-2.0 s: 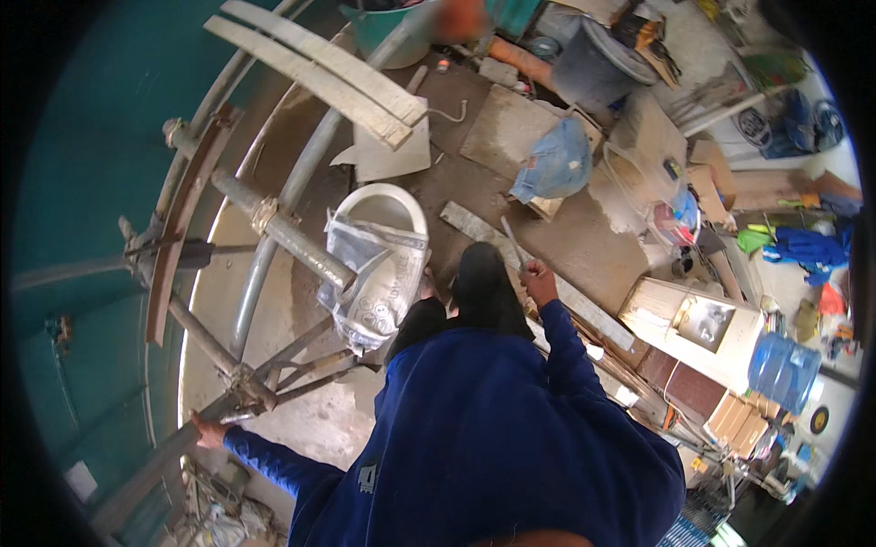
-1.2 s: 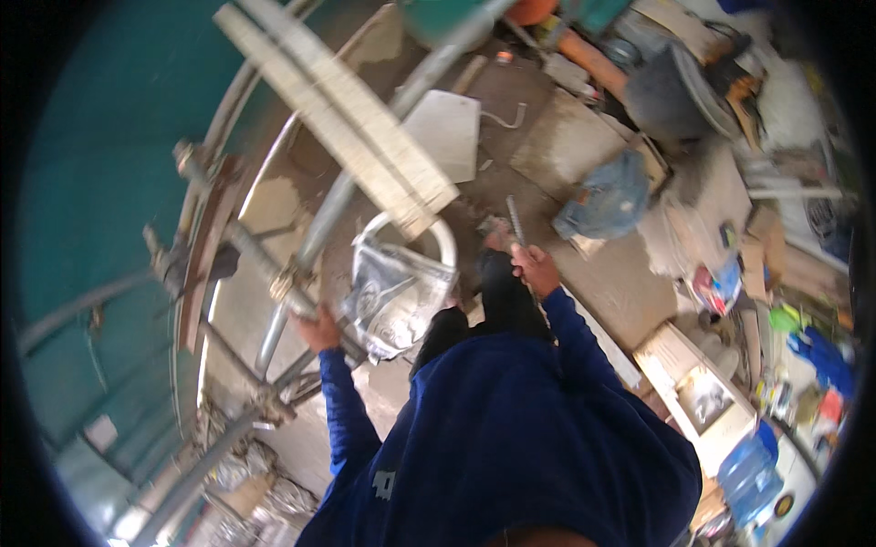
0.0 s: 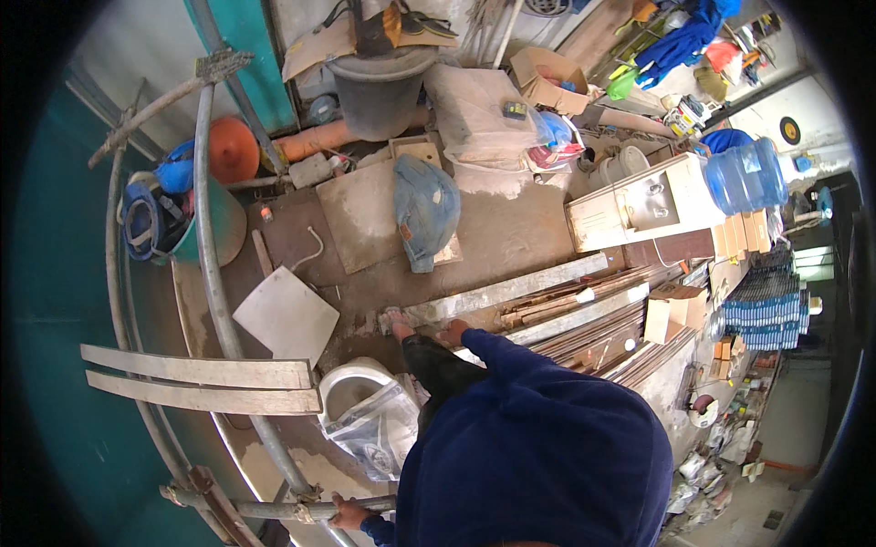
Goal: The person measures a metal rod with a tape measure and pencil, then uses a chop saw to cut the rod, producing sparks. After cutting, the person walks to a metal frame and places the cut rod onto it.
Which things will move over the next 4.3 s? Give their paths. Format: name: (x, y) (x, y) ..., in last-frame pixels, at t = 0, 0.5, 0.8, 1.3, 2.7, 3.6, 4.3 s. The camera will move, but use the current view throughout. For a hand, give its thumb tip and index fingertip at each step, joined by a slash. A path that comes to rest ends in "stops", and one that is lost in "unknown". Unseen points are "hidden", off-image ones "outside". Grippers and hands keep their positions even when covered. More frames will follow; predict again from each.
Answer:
short ribbed metal rod: (435, 330) (477, 329) (483, 342) (484, 348) (332, 372) (414, 291) (365, 340)
pair of long whitish slats: (196, 384) (196, 384) (196, 384) (196, 384) (189, 378) (168, 335) (168, 335)
left hand: (344, 498)/(331, 499) (314, 474)/(319, 484) (310, 459)/(313, 471) (306, 469)/(312, 476) (350, 478)/(333, 501) (356, 487)/(335, 505) (350, 473)/(335, 492)
right hand: (434, 337)/(444, 335) (485, 346)/(492, 341) (503, 362)/(499, 359) (498, 365)/(495, 361) (314, 346)/(305, 359) (421, 307)/(425, 304) (388, 358)/(383, 348)

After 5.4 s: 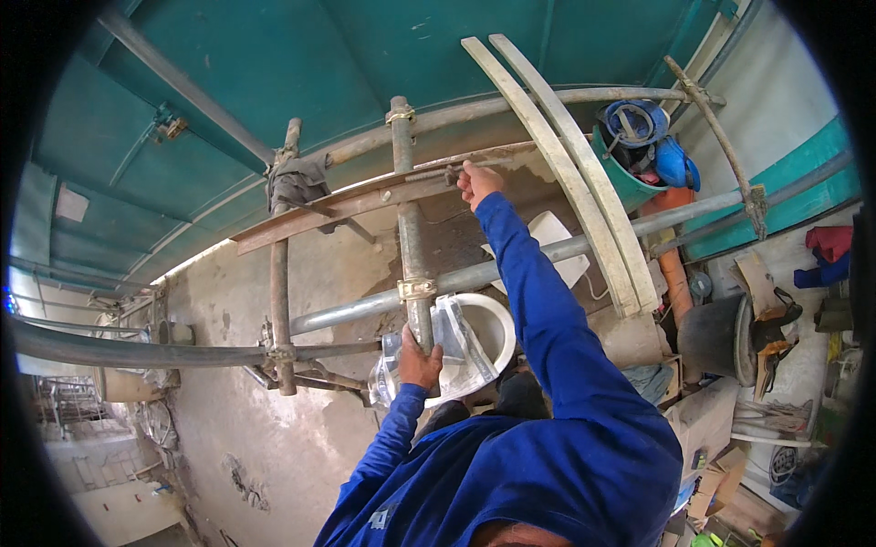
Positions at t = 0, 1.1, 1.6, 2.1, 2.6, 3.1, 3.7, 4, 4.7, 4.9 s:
right hand: (466, 160)/(466, 170) (451, 165)/(451, 163) (450, 166)/(452, 163) (473, 174)/(455, 166) (480, 176)/(463, 165) (504, 161)/(506, 157) (497, 167)/(497, 159) (485, 161)/(493, 146) (452, 161)/(456, 160) (452, 161)/(455, 160)

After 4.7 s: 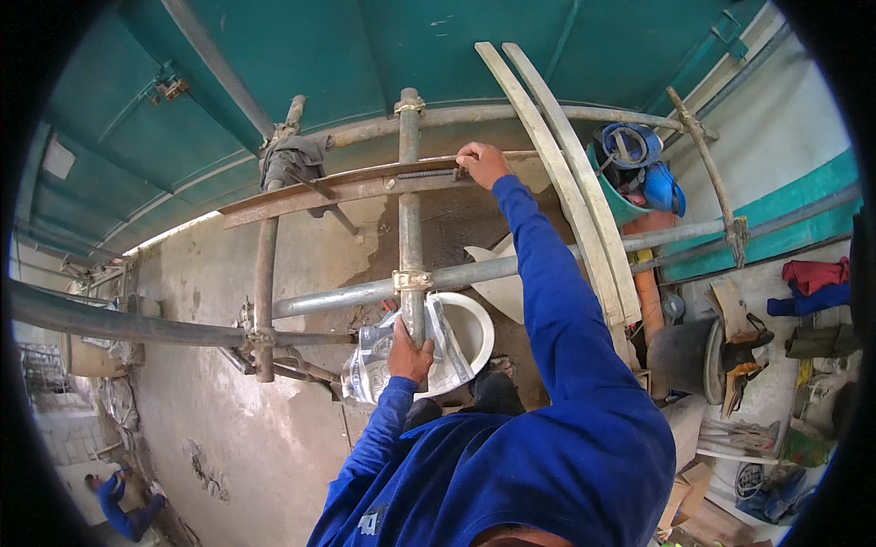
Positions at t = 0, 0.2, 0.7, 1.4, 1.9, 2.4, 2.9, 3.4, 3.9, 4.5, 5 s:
right hand: (460, 158)/(462, 159) (459, 158)/(461, 158) (459, 158)/(465, 159) (457, 157)/(465, 156) (482, 181)/(487, 179) (486, 165)/(484, 170) (481, 168)/(481, 172) (475, 171)/(474, 174) (476, 170)/(475, 174) (477, 186)/(475, 187) (480, 309)/(476, 315)

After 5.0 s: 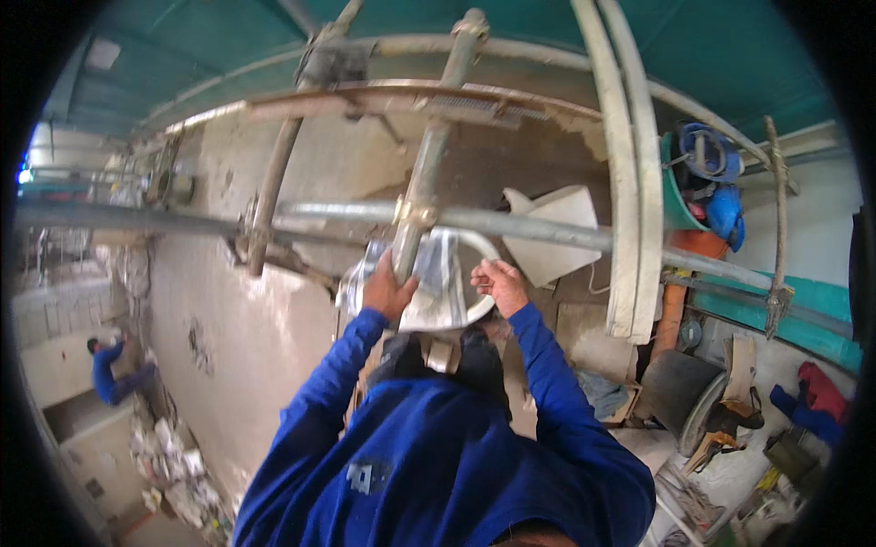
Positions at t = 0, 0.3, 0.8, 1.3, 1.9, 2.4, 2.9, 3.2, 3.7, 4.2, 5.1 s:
left hand: (416, 279)/(386, 249) (422, 278)/(394, 247) (439, 276)/(417, 242) (454, 270)/(435, 242) (360, 398)/(361, 402) (440, 417)/(447, 420) (330, 435)/(333, 432) (334, 423)/(340, 420) (295, 415)/(304, 412) (293, 418)/(298, 416) (259, 443)/(262, 440)
right hand: (485, 263)/(480, 267) (503, 355)/(509, 348) (453, 419)/(462, 411) (497, 392)/(498, 394) (544, 326)/(547, 331) (381, 326)/(390, 321) (309, 317)/(317, 312) (301, 303)/(307, 297) (211, 305)/(216, 298) (215, 359)/(220, 353) (209, 417)/(209, 414)

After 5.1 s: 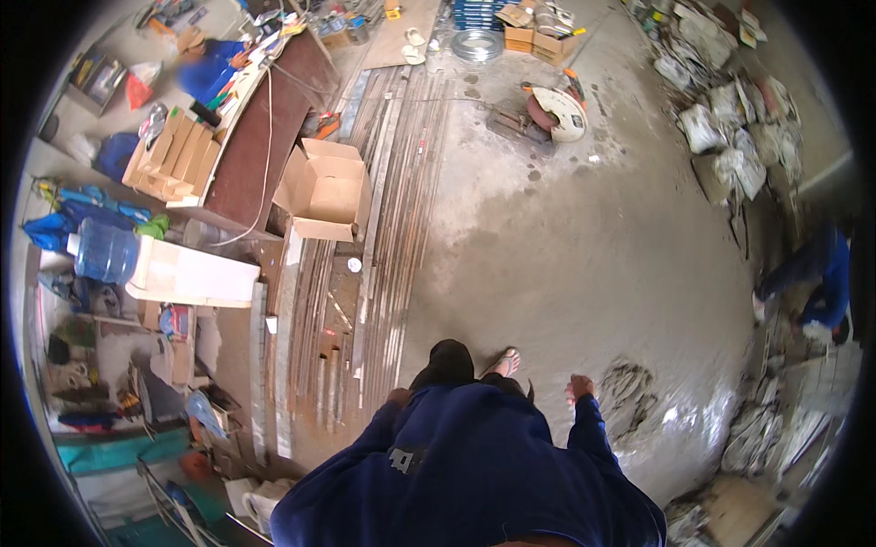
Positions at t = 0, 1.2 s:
left hand: (412, 396)/(410, 398) (441, 249)/(438, 254)
right hand: (568, 377)/(566, 382) (566, 213)/(565, 227)

